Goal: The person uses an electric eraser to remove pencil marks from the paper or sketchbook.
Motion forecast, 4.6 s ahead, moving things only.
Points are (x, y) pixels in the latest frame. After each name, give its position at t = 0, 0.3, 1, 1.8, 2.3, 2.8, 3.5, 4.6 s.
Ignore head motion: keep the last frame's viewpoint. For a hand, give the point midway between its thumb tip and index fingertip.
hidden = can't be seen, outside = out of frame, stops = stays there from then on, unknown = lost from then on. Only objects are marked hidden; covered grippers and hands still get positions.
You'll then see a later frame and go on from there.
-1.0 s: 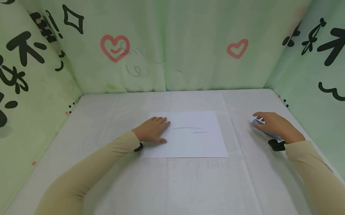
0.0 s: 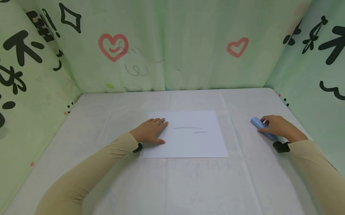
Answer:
blue electric eraser: (264, 128) (259, 130) (260, 130) (255, 129) (241, 123) (227, 124) (225, 125) (219, 127)
right hand: (262, 126) (258, 125) (261, 129) (257, 129) (243, 124) (230, 124) (228, 126) (226, 128)

